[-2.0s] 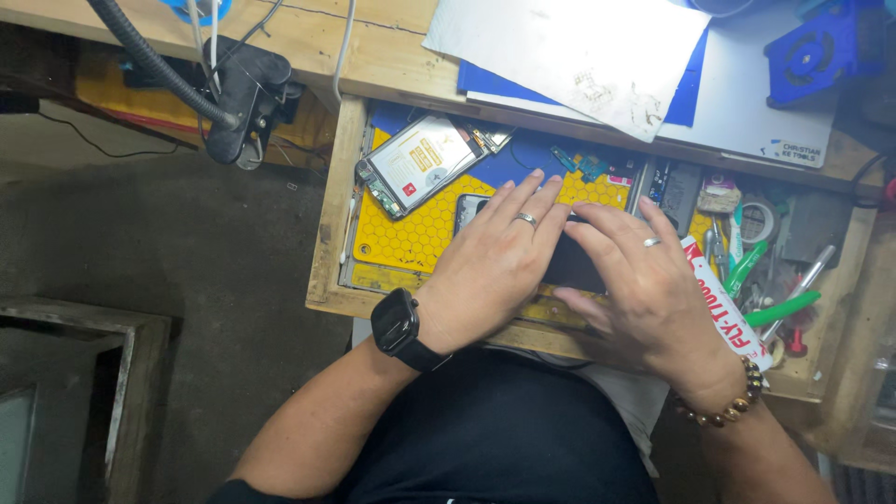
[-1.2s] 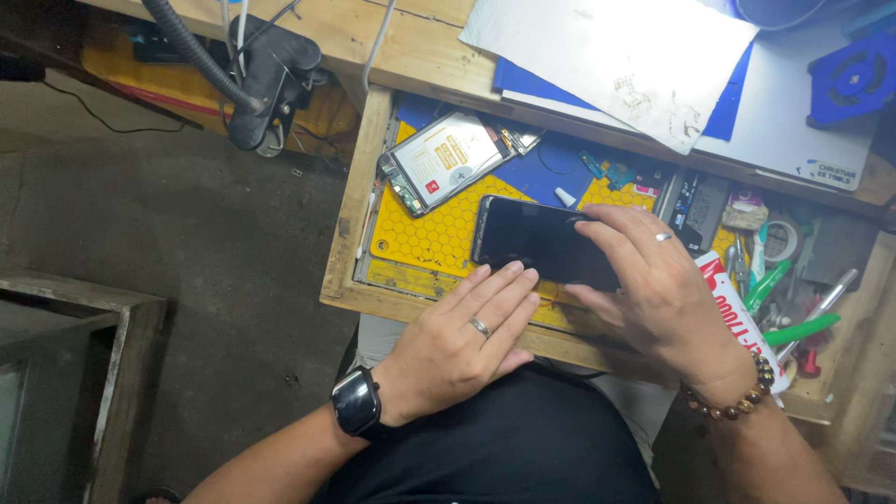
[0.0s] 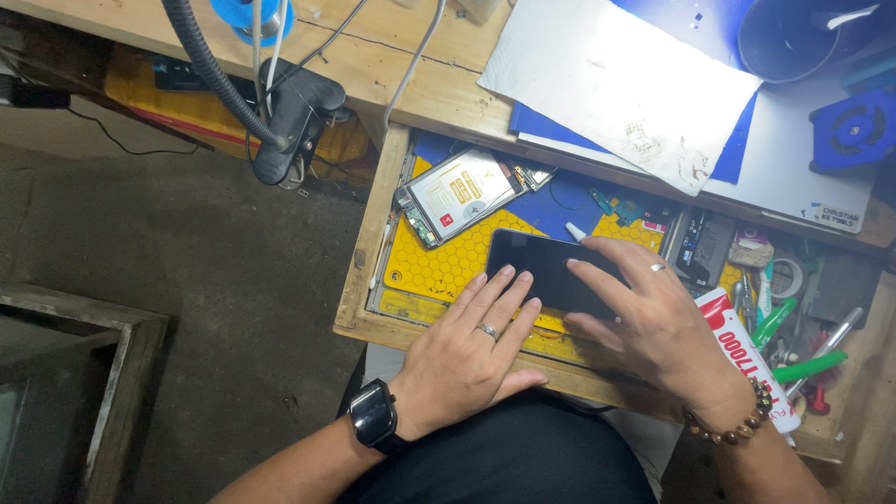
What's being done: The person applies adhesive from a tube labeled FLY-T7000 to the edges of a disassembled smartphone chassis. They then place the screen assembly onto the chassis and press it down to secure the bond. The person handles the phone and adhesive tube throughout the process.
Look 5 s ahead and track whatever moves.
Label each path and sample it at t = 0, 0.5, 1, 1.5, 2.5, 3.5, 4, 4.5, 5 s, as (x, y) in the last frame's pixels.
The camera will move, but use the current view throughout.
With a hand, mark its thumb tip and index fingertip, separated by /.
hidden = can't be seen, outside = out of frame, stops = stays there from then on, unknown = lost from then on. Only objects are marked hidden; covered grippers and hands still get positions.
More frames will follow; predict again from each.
black smartphone: (563, 277) (564, 275) (566, 274) (571, 279) (573, 269) (591, 277) stops
white and red FLY-T7000 adhesive tube: (743, 357) (743, 357) (743, 357) (743, 357) (743, 357) (746, 359) (811, 402) (814, 400) (818, 400)
small white tube cap: (575, 232) (575, 232) (575, 232) (575, 232) (876, 453) (824, 465) outside outside outside
left hand: (547, 385)/(533, 302) (545, 385)/(529, 302) (546, 366)/(520, 289) (519, 313)/(544, 273) (552, 294)/(572, 265) (787, 411)/(851, 405) (838, 445)/outside stops
right hand: (573, 322)/(575, 263) (574, 323)/(574, 261) (576, 320)/(574, 262) (616, 268)/(632, 243) (893, 467)/(894, 468) (855, 479)/(859, 474) outside outside outside

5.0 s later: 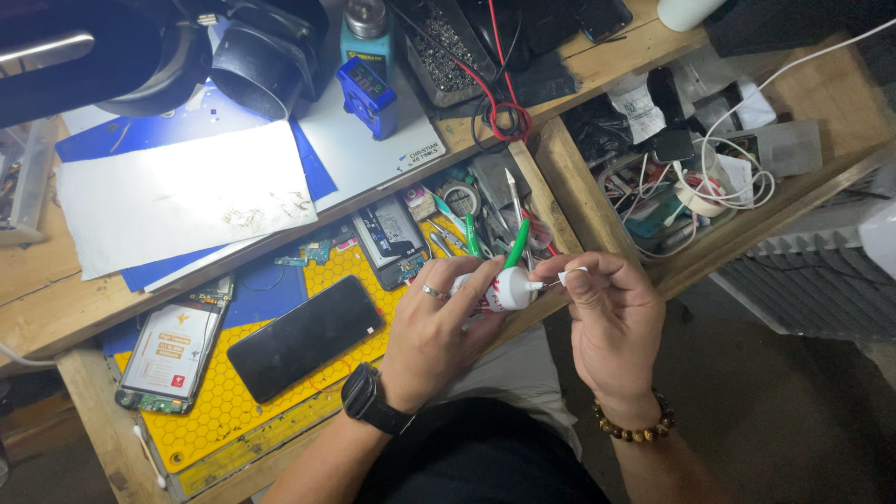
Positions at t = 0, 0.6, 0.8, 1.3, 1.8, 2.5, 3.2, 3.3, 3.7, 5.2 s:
white and red FLY-T7000 adhesive tube: (480, 290) (480, 290) (490, 293) (478, 303) (461, 319) (498, 214) (491, 220) stops
small white tube cap: (573, 276) (570, 278) (550, 279) (557, 294) (550, 282) (542, 266) (508, 288) (507, 286) hidden (510, 286)
left hand: (501, 311)/(499, 259) (503, 311)/(499, 257) (511, 314)/(504, 256) (509, 330)/(512, 273) (492, 356)/(502, 299) outside unknown
right hand: (577, 278)/(568, 267) (568, 280)/(569, 266) (550, 275)/(550, 263) (532, 294)/(549, 282) (524, 316)/(547, 318) (500, 258)/(522, 229) (479, 281)/(525, 233) (476, 281)/(526, 232) (403, 316)/(403, 271) (322, 317)/(309, 266)

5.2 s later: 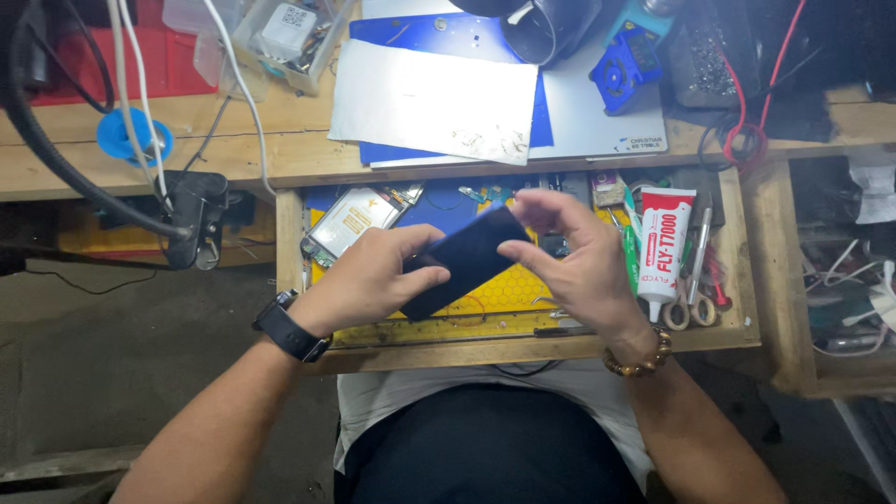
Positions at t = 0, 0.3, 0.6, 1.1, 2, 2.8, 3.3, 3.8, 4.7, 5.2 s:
black smartphone: (459, 262) (439, 261) (435, 276) (435, 281) (438, 289) (440, 285) stops
left hand: (445, 277)/(449, 252) (431, 267)/(440, 245) (425, 270)/(440, 264) (423, 271)/(437, 273) (429, 294)/(445, 287) (436, 311)/(436, 279) (437, 315)/(432, 274) (442, 322)/(435, 276) (440, 313)/(432, 278) (441, 313)/(433, 278)
right hand: (505, 250)/(517, 204) (497, 372)/(494, 286) (452, 344)/(451, 296) (444, 345)/(437, 310) (450, 343)/(440, 315) (481, 285)/(462, 279) (460, 308)/(450, 293) (461, 309)/(448, 295) (452, 382)/(440, 357) (450, 377)/(443, 348)

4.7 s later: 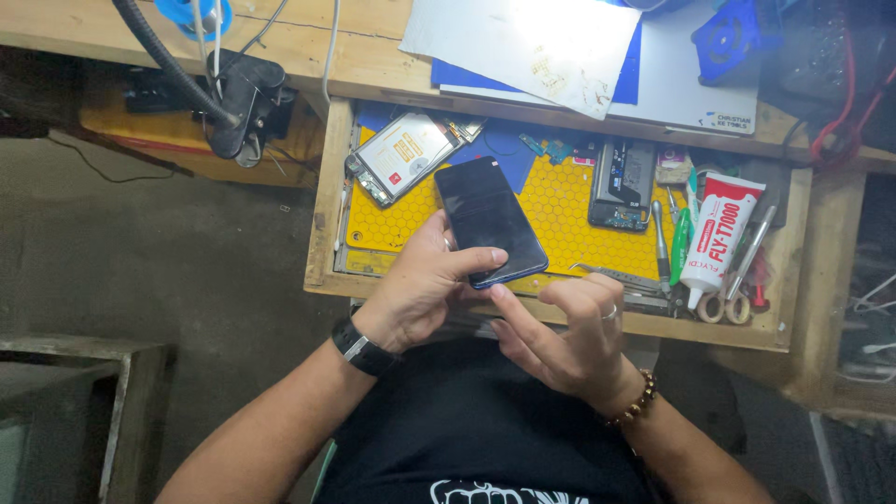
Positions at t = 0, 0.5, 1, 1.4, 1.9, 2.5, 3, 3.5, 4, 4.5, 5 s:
black smartphone: (490, 221) (492, 222) (494, 223) (496, 227) (503, 226) (502, 226) (503, 226) (506, 233) (501, 225) (498, 222) (493, 224)
white and red FLY-T7000 adhesive tube: (720, 234) (720, 234) (720, 234) (720, 234) (720, 234) (720, 234) (720, 234) (720, 234) (720, 236) (744, 237) (755, 234)
small white tube cap: (694, 300) (694, 300) (694, 300) (694, 300) (694, 300) (694, 300) (694, 300) (694, 300) (691, 302) (731, 307) (798, 296)
left hand: (501, 252)/(493, 215) (501, 253)/(493, 216) (500, 251)/(493, 216) (502, 253)/(498, 221) (508, 253)/(507, 222) (507, 253)/(507, 220) (508, 256)/(506, 225) (517, 266)/(507, 222) (516, 276)/(489, 208) (516, 281)/(488, 209) (507, 265)/(489, 207)
right hand: (499, 324)/(498, 295) (498, 318)/(501, 287) (531, 306)/(537, 275) (543, 303)/(554, 271) (519, 312)/(527, 282) (499, 321)/(504, 289) (492, 327)/(495, 295) (539, 324)/(540, 299) (703, 254)/(767, 234) (752, 251)/(731, 241) (755, 268)/(797, 252)

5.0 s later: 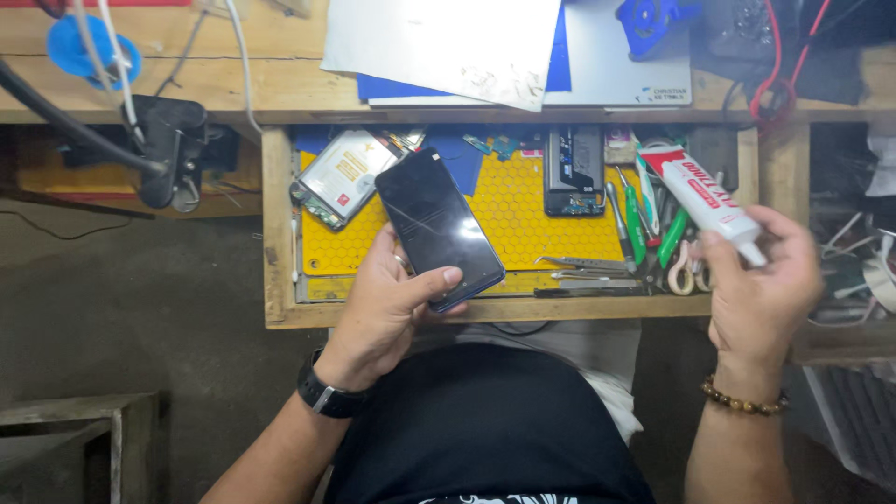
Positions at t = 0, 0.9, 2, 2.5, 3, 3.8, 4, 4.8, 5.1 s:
white and red FLY-T7000 adhesive tube: (704, 199) (709, 127) (673, 157) (698, 155) (687, 139) (693, 144) (701, 143) (735, 146) (675, 218)
small white tube cap: (753, 255) hidden (718, 97) (802, 77) (796, 13) hidden hidden hidden hidden
left hand: (456, 270)/(434, 212) (445, 250)/(442, 216) stops
right hand: (708, 233)/(745, 212) (839, 39)/(804, 46) (694, 91)/(712, 85) (778, 67)/(784, 78) outside/(781, 2) (667, 135)/(670, 134) (529, 217)/(536, 208) (711, 139)/(790, 109) (715, 212)/(703, 197)

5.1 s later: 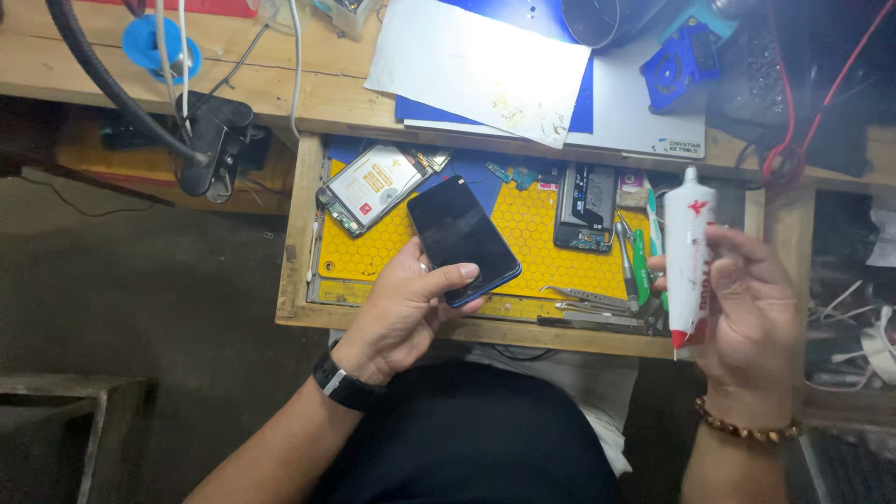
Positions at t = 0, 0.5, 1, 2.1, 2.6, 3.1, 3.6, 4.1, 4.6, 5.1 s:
white and red FLY-T7000 adhesive tube: (687, 259) (695, 285) (695, 306) (650, 284) (655, 285) (657, 285) (650, 287) (639, 296) (606, 300) (613, 300)
left hand: (472, 267)/(470, 235) (475, 262)/(470, 230) (485, 264)/(473, 232) stops
right hand: (725, 258)/(714, 242) (711, 325)/(709, 261) (716, 329)/(682, 286) (664, 302)/(642, 257) (670, 303)/(648, 258) (670, 298)/(645, 256) (659, 300)/(643, 258) (661, 318)/(633, 268) (628, 327)/(607, 268) (632, 322)/(610, 269)

